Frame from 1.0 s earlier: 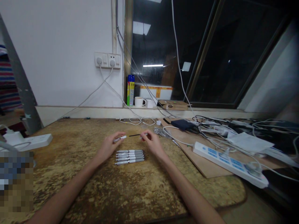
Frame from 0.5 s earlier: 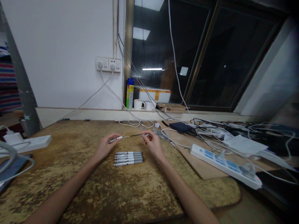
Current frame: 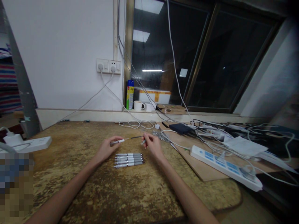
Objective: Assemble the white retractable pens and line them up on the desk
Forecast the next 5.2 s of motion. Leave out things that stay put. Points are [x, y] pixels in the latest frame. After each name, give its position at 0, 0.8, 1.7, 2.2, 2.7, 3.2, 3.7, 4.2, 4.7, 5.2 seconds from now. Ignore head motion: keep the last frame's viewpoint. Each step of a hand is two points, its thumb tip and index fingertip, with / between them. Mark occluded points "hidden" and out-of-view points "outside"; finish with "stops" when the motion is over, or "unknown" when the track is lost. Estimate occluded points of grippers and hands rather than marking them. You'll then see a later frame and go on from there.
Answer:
white retractable pen: [118, 142] [119, 141] [119, 141] [121, 144] [121, 144] [121, 144] [126, 145] stops
thin black ink refill: [135, 138] [137, 134] [135, 137] [132, 141] [131, 141] [130, 141] hidden hidden hidden hidden
grey pen grip section: [143, 142] [144, 141] [143, 142] [141, 141] [141, 142] [141, 137] [137, 143] [137, 143] hidden hidden
left hand: [122, 143]/[124, 140] [123, 141]/[125, 140] [123, 141]/[125, 139] [125, 145]/[127, 142] [125, 144]/[126, 142] [124, 144]/[126, 142] [127, 146]/[129, 144] stops
right hand: [145, 133]/[142, 140] [145, 134]/[143, 138] [144, 135]/[143, 140] [136, 140]/[136, 142] [142, 138]/[139, 140] [141, 138]/[139, 137] [134, 142]/[135, 143] [134, 143]/[133, 142] stops

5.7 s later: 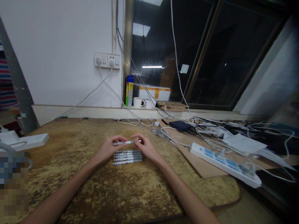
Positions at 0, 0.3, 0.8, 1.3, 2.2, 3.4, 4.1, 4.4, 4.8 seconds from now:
white retractable pen: [127, 142] [127, 143] [124, 141] [130, 146] [144, 142] [149, 138] [149, 138] [149, 137] [143, 133]
left hand: [128, 144]/[128, 142] [128, 144]/[128, 143] [127, 141]/[123, 138] [131, 145]/[131, 145] [123, 139]/[123, 141] [123, 141]/[125, 144] [124, 141]/[125, 145] [124, 141]/[125, 145] [126, 141]/[127, 140]
right hand: [134, 141]/[131, 139] [134, 140]/[131, 140] [133, 140]/[130, 140] [136, 134]/[133, 139] [152, 127]/[151, 132] [158, 126]/[156, 126] [158, 127]/[155, 126] [158, 126]/[156, 128] [141, 132]/[140, 129]

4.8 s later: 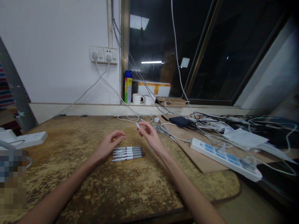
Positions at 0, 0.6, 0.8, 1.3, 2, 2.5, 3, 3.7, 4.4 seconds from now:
white retractable pen: [142, 129] [130, 137] [128, 139] [127, 146] [126, 146] [126, 146] [127, 146] [128, 137] [127, 134]
white retractable pen: [128, 158] [128, 158] [128, 158] [128, 158] [128, 158] [128, 158] [127, 158] [128, 146] [127, 142]
bunch of white retractable pens: [128, 152] [128, 152] [128, 152] [128, 152] [128, 152] [128, 152] [127, 152] [128, 141] [128, 138]
left hand: [124, 137]/[126, 137] [123, 137]/[124, 137] [122, 139]/[122, 140] [120, 146]/[121, 147] [117, 138]/[116, 142] [115, 136]/[117, 143] [119, 140]/[120, 136] [118, 130]/[120, 128] [118, 129]/[121, 128]
right hand: [140, 128]/[139, 125] [138, 135]/[137, 140] [139, 137]/[138, 140] [137, 144]/[136, 145] [145, 136]/[144, 143] [145, 137]/[144, 143] [137, 143]/[136, 138] [136, 133]/[135, 129] [137, 128]/[135, 126]

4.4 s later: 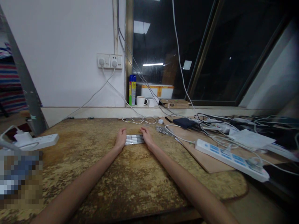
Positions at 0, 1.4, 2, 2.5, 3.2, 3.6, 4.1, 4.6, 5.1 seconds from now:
left hand: [125, 130]/[127, 129] [119, 143]/[115, 144] [119, 144]/[116, 145] [121, 145]/[119, 147] [133, 145]/[134, 143] [130, 144]/[134, 142] [132, 143]/[133, 145] [134, 146]/[130, 154] [134, 144]/[131, 152]
right hand: [142, 130]/[140, 128] [153, 141]/[148, 143] [152, 140]/[148, 141] [147, 144]/[145, 142] [142, 146]/[141, 141] [141, 144]/[141, 145] [142, 145]/[141, 146] [142, 147]/[138, 148] [141, 148]/[138, 148]

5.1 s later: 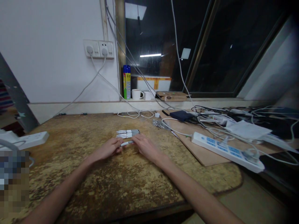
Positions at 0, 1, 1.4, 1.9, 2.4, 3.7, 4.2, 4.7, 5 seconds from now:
white retractable pen: [128, 143] [128, 140] [129, 141] [129, 140] [126, 137] [119, 137] stops
thin black ink refill: hidden hidden hidden hidden [132, 135] [134, 133] [134, 128] stops
grey pen grip section: hidden hidden hidden [136, 139] [140, 133] [142, 137] stops
left hand: [126, 140]/[123, 149] [128, 142]/[130, 142] [128, 141]/[128, 146] [128, 139]/[125, 149] [127, 139]/[132, 136] [124, 137]/[128, 132] [122, 137]/[125, 134] stops
right hand: [135, 144]/[131, 144] [131, 141]/[131, 140] [132, 139]/[130, 141] [133, 141]/[132, 140] [137, 136]/[136, 133] [142, 130]/[142, 135] [143, 129]/[142, 130] stops

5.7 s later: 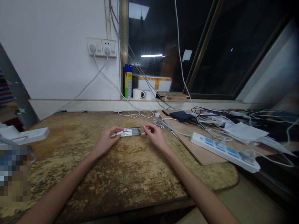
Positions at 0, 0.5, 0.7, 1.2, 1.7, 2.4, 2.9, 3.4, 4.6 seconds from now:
white retractable pen: [117, 134] [117, 133] [116, 132] [117, 132] [118, 131] [122, 137] [122, 136] [121, 136] [129, 137]
thin black ink refill: [135, 127] [135, 127] [135, 125] [134, 127] [134, 128] [134, 135] [132, 135] [131, 134] hidden
grey pen grip section: [144, 134] [144, 133] [145, 132] [145, 134] [145, 136] [142, 141] [144, 137] [144, 131] [137, 137]
left hand: [122, 135]/[124, 131] [121, 134]/[124, 131] [120, 133]/[123, 130] [121, 133]/[124, 130] [120, 132]/[123, 130] [127, 138]/[130, 135] [126, 136]/[130, 134] [126, 136]/[129, 133] [129, 139]/[132, 136]
right hand: [144, 128]/[142, 127] [145, 127]/[142, 127] [145, 126]/[143, 127] [145, 127]/[142, 131] [145, 127]/[142, 134] [139, 133]/[138, 138] [144, 129]/[140, 133] [144, 131]/[141, 128] [136, 135]/[134, 134]

